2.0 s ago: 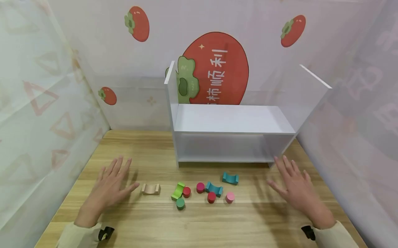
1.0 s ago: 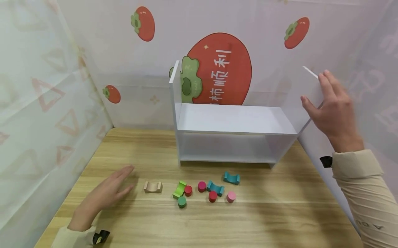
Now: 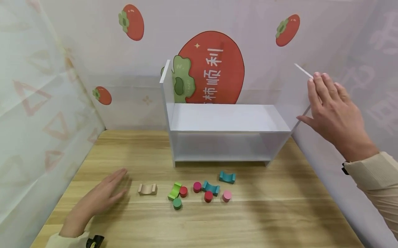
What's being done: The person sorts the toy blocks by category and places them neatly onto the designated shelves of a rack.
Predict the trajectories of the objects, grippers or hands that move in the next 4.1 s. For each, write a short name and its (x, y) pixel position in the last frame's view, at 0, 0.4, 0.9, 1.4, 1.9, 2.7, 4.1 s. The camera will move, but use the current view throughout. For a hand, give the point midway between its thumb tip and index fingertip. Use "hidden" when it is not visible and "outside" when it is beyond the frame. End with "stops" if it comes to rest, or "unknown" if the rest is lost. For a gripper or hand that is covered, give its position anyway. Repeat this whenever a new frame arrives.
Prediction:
natural wood arch block: (147, 190) (147, 190) (147, 190) (147, 190) (147, 190) (148, 188) (195, 131)

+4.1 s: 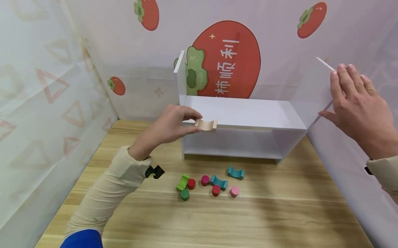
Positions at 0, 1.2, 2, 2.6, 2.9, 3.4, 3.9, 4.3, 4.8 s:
natural wood arch block: (206, 125) (207, 118) stops
lime green arch block: (183, 183) (183, 183) (183, 183) (183, 183) (183, 182) (182, 182) (183, 178) (192, 165) (219, 139)
left hand: (200, 126) (203, 120) (185, 158) (178, 187) (180, 190) (180, 188) (177, 180) (186, 168) (212, 141)

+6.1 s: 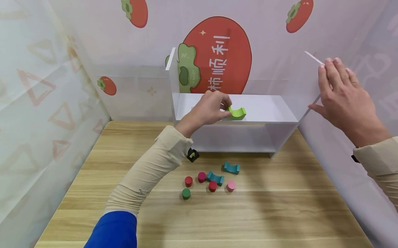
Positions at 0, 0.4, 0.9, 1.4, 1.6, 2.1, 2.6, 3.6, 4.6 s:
teal arch block: (215, 178) (215, 178) (215, 178) (215, 178) (215, 178) (215, 178) (216, 179) (227, 162) (265, 114)
left hand: (232, 110) (230, 112) (230, 115) (212, 152) (209, 164) (212, 174) (216, 177) (226, 161) (264, 111)

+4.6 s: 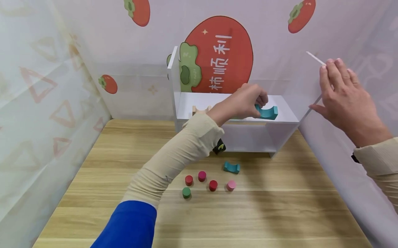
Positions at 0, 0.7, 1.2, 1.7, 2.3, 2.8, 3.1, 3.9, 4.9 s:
teal arch block: (232, 168) (232, 168) (232, 168) (232, 168) (232, 168) (232, 168) (233, 168) (236, 166) (295, 119)
left hand: (266, 111) (262, 111) (263, 111) (270, 112) (258, 147) (236, 161) (229, 166) (231, 166) (284, 116)

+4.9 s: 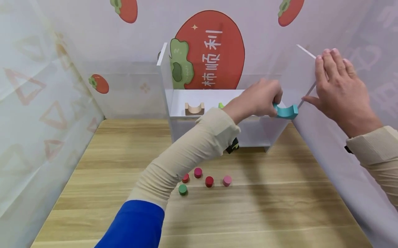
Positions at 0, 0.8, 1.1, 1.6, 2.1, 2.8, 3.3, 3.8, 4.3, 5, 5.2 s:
red cylinder block: (185, 178) (185, 178) (185, 178) (185, 178) (185, 178) (185, 178) (185, 178) (184, 176) (187, 162) (186, 143) (185, 141)
left hand: (276, 110) (278, 102) (278, 104) (277, 105) (280, 102) (203, 157) (182, 176) (186, 178) (188, 164) (187, 144) (187, 142)

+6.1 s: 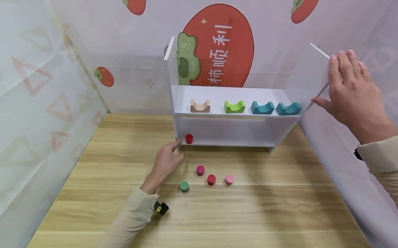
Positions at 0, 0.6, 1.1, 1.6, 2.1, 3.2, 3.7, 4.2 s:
green cylinder block: (184, 186) (184, 186) (184, 186) (191, 175) (204, 148) (207, 138) stops
left hand: (182, 148) (182, 184) (187, 189) (193, 178) (205, 150) (208, 139) (207, 138) (201, 151)

